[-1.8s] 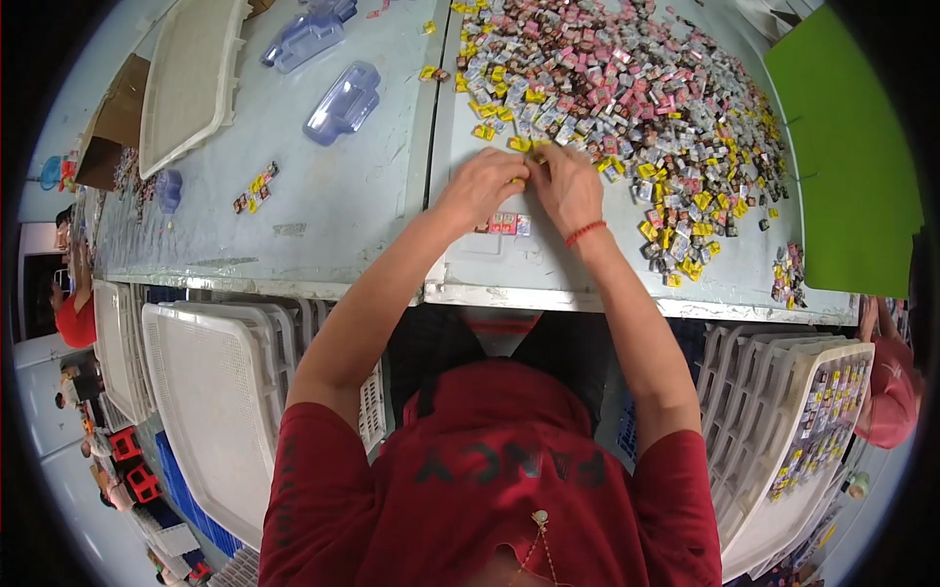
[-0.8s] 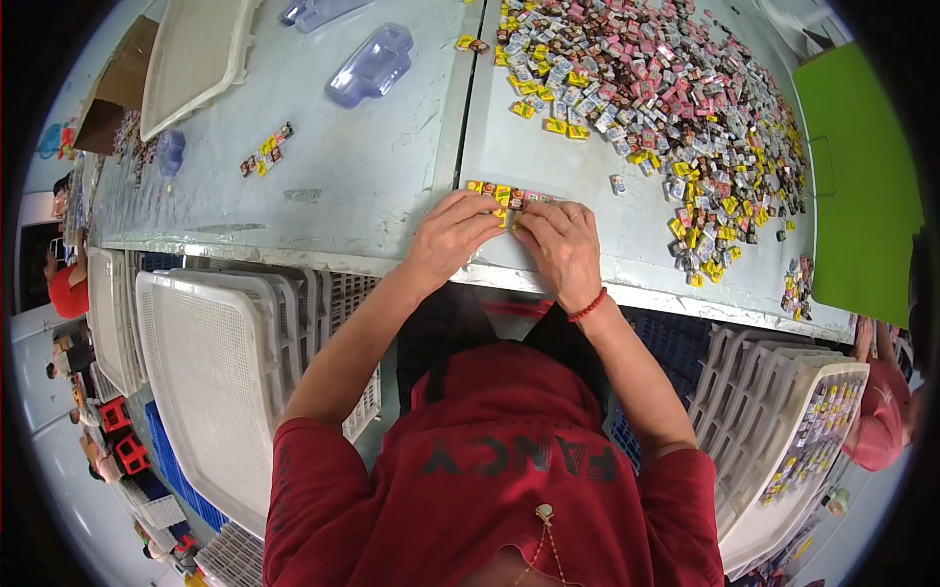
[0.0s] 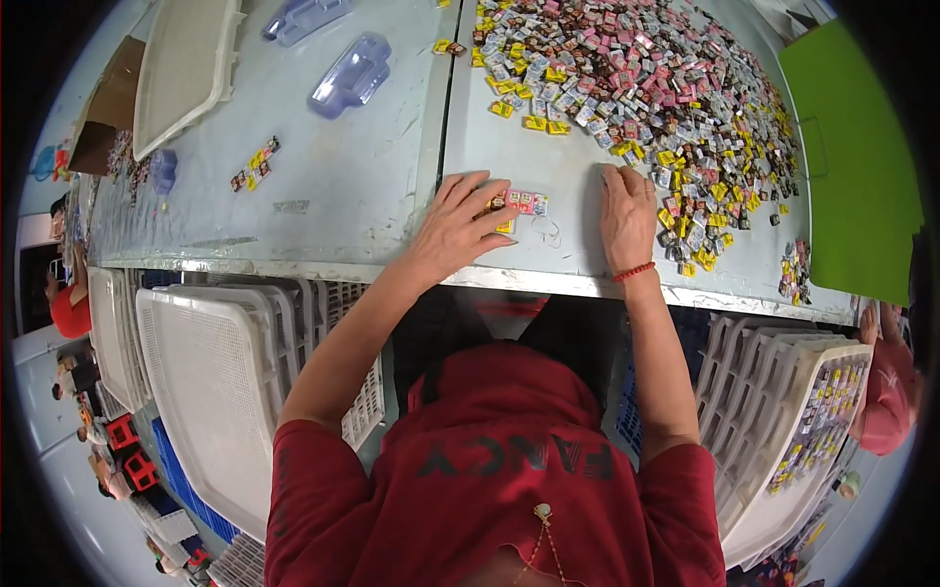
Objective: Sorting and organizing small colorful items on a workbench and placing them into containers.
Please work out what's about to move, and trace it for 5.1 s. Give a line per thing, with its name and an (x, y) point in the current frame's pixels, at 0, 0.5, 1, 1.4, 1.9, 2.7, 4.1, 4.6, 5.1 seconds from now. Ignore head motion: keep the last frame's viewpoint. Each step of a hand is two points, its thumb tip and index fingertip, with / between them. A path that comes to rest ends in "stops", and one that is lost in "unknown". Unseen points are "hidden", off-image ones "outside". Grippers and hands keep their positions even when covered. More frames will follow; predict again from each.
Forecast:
clear blister tray with yellow and pink packets: (505, 205) (505, 205) (505, 205) (505, 205) (505, 205) (493, 199) (398, 164) (263, 165) (255, 163)
small silver packet: (607, 175) (610, 181) (516, 221) (515, 219) (511, 221) hidden hidden hidden hidden
left hand: (504, 244)/(513, 209) (508, 242)/(508, 216) (503, 237)/(508, 203) (502, 236)/(506, 192) (444, 195)/(439, 173) (503, 233)/(506, 219) (344, 154)/(354, 154) (231, 177)/(238, 177) (248, 163)/(240, 161)
right hand: (609, 186)/(609, 167) (608, 191)/(613, 169) (515, 232)/(517, 216) (517, 236)/(518, 216) (553, 204)/(562, 184) (547, 205)/(556, 186) (466, 153)/(461, 154) (433, 183)/(430, 180) (428, 191)/(425, 183)

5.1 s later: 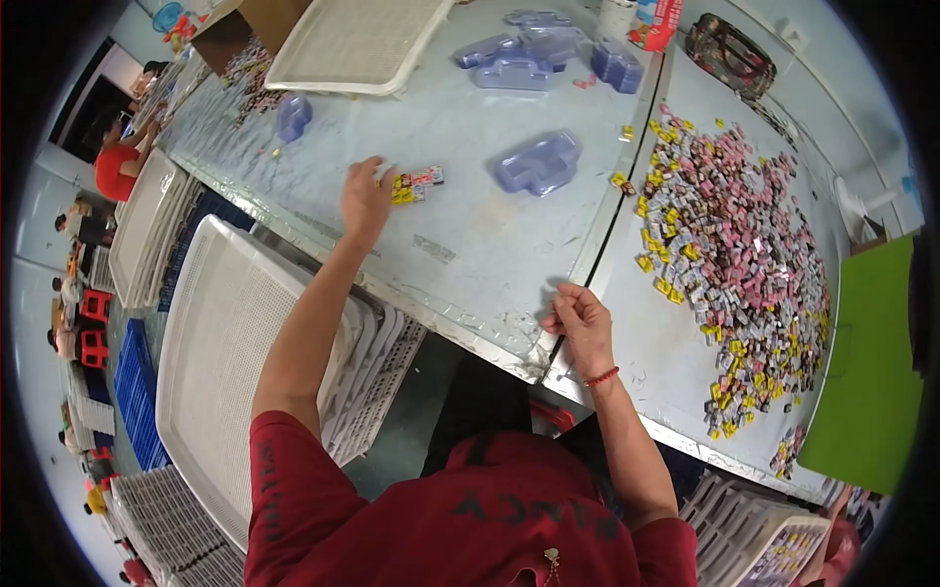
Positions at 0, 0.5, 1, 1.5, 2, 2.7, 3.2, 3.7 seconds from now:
clear blister tray with yellow and dark packets: hidden hidden (526, 146) (605, 364) (587, 344) stops
left hand: (398, 174)/(389, 167) (545, 173)/(533, 168) (531, 152)/(532, 141) (596, 371)/(619, 364) (672, 340)/(689, 333) (667, 332)/(677, 326) (658, 329)/(673, 322) (655, 328)/(665, 315)
right hand: (557, 300)/(554, 290) (589, 362)/(587, 352) (623, 390)/(641, 376) (656, 366)/(689, 345) (716, 395)/(725, 383) (676, 366)/(682, 360) (691, 380)/(697, 374) (782, 437)/(792, 435)

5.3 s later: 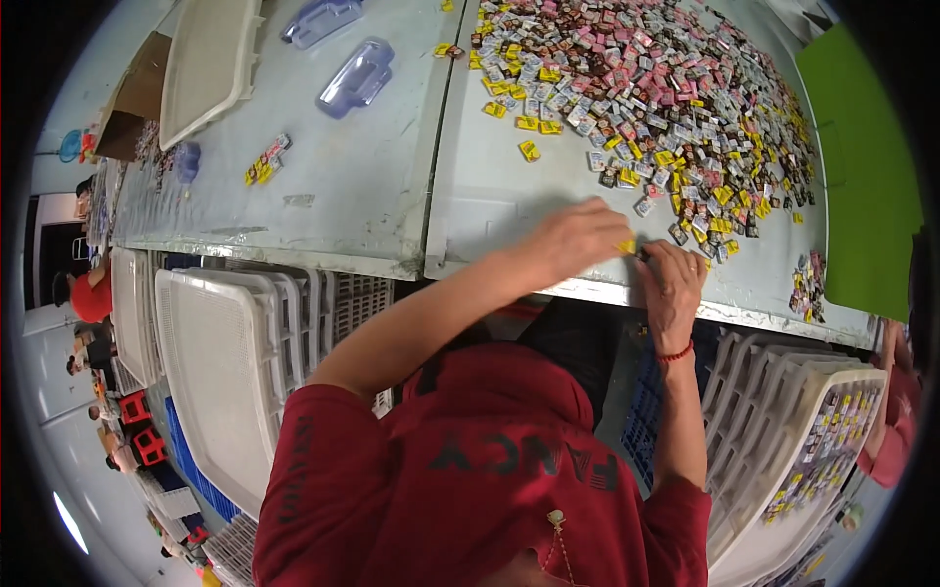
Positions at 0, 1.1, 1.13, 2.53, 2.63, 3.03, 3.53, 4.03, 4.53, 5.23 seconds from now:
small yellow packet: (626, 247) (459, 210) (460, 212) (468, 213) (468, 213) (468, 213) hidden hidden hidden hidden
small black packet: (642, 254) (471, 222) (474, 223) (486, 220) stops
left hand: (617, 252)/(624, 240) (454, 223)/(459, 195) (456, 220)/(461, 192) (603, 213)/(615, 195) (609, 219)/(617, 202) (536, 156)/(536, 135) (505, 224)/(507, 209) (491, 226)/(499, 211) (508, 233)/(509, 206) (519, 242)/(514, 203)
right hand: (646, 263)/(653, 248) (476, 232)/(475, 213) (482, 232)/(482, 214) (633, 198)/(633, 179) (635, 203)/(637, 185) (603, 204)/(605, 186) (529, 217)/(526, 197) (511, 228)/(512, 209) (536, 186)/(535, 168) (584, 51)/(580, 35)

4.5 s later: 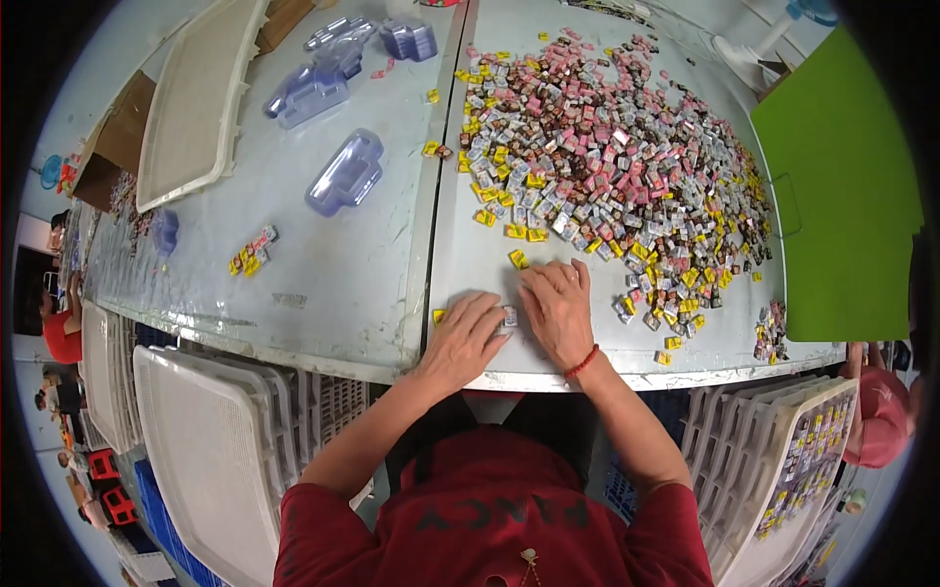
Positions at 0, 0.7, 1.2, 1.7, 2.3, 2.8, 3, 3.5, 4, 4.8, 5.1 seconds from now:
small yellow packet: (519, 260) (519, 260) (519, 260) (519, 260) (519, 260) (519, 260) (519, 260) (519, 260) (519, 260) (513, 263) (496, 267)
small brown packet: hidden (561, 142) (517, 322) (520, 318) (539, 314) (522, 308) (522, 307) (522, 307) (524, 311) (530, 317) (530, 317)
left hand: (498, 337)/(500, 313) (510, 346)/(506, 311) (485, 355)/(475, 300) (474, 330)/(476, 301) (509, 330)/(515, 312) (502, 324)/(505, 313) (500, 322)/(503, 312) (483, 326)/(483, 297) (481, 323)/(483, 303) (515, 271)/(513, 256) (497, 274)/(497, 259)
right hand: (524, 293)/(523, 277) (564, 154)/(561, 137) (522, 331)/(525, 313) (524, 324)/(531, 309) (538, 318)/(543, 310) (524, 317)/(526, 309) (526, 321)/(526, 305) (528, 321)/(527, 303) (529, 325)/(528, 308) (571, 244)/(576, 232) (555, 247)/(561, 234)

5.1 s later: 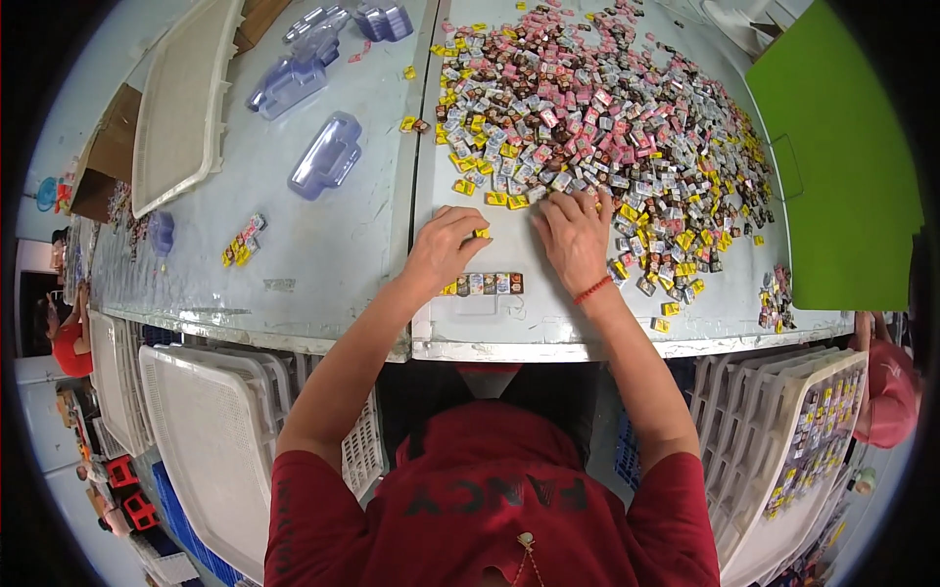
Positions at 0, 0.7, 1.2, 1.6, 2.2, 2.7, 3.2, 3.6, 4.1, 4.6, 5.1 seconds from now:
small yellow packet: (482, 233) (504, 201) (513, 209) (470, 227) (465, 306) (458, 301) (463, 302) stops
small pink packet: hidden (569, 233) (560, 240) (552, 243) (478, 305) (472, 301) (476, 303) stops
small yellow packet: (661, 324) (661, 324) (661, 324) (661, 324) (661, 324) (661, 324) (661, 324) (658, 319) (563, 309) (556, 299) (556, 299)
left hand: (484, 240)/(483, 225) (511, 212)/(508, 197) (514, 217)/(508, 203) (472, 235)/(464, 220) (470, 313)/(466, 300) (454, 320)/(457, 307) (477, 321)/(488, 280) (477, 319)/(467, 264) (480, 323)/(472, 260) (480, 319)/(476, 270) (490, 320)/(480, 260)
right hand: (543, 210)/(548, 196) (574, 216)/(576, 209) (558, 262)/(560, 240) (556, 251)/(558, 238) (492, 305)/(490, 294) (480, 315)/(479, 305) (587, 319)/(588, 308) (648, 319)/(665, 312) (559, 315)/(568, 304) (628, 298)/(640, 290) (608, 299)/(615, 286)

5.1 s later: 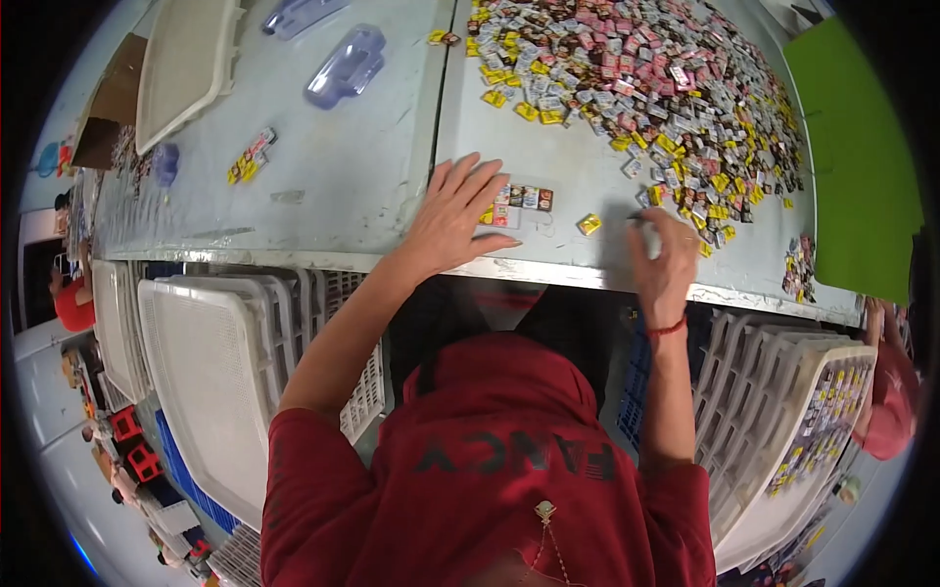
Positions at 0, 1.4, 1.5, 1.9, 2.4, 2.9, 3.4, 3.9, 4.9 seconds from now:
clear blister tray with yellow and dark packets: (507, 203) (515, 202) (519, 195) (349, 145) (261, 159) (259, 152) (288, 157) (273, 163) (273, 163)
left hand: (507, 242)/(499, 178) (466, 185)/(459, 176) (472, 181)/(466, 175) (298, 146)/(312, 145) (227, 175)/(235, 177) (285, 173)/(258, 132) (310, 183)/(288, 134) (374, 85)/(360, 75) (385, 78)/(387, 70)
right hand: (633, 229)/(642, 215) (565, 200)/(575, 180) (571, 200)/(578, 182) (473, 176)/(473, 152) (492, 203)/(491, 187) (493, 201)/(492, 182) (489, 206)/(490, 187) (477, 212)/(479, 191) (513, 219)/(517, 197)

